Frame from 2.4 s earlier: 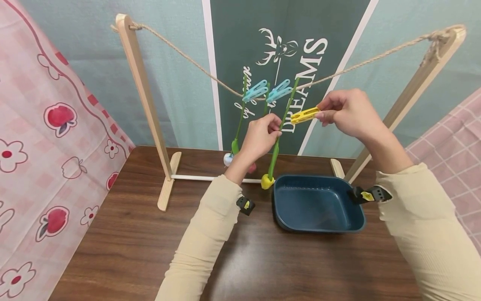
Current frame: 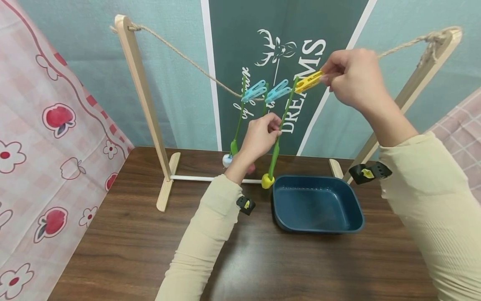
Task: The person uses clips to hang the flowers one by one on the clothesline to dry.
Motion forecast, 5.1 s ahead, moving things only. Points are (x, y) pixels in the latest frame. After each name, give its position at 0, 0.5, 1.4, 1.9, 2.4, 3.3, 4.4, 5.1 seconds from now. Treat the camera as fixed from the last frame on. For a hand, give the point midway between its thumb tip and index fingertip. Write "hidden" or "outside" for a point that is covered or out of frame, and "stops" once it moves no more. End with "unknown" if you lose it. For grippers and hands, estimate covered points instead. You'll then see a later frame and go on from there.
yellow clothes clip: (309, 81) (307, 88) (307, 92) (307, 91) stops
yellow tulip with green stem: (279, 136) (280, 137) (281, 137) (281, 136) (285, 129) stops
left hand: (287, 128) (288, 128) (289, 130) (288, 130) (287, 130) (281, 132) (271, 137) (266, 143)
right hand: (331, 74) (328, 80) (327, 84) (326, 80) (325, 80) (330, 88) (330, 116) (330, 136)

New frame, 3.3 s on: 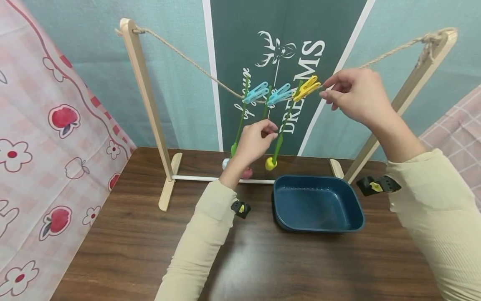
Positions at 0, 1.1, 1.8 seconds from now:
left hand: (282, 131) (271, 137) (266, 143)
right hand: (329, 89) (329, 116) (329, 135)

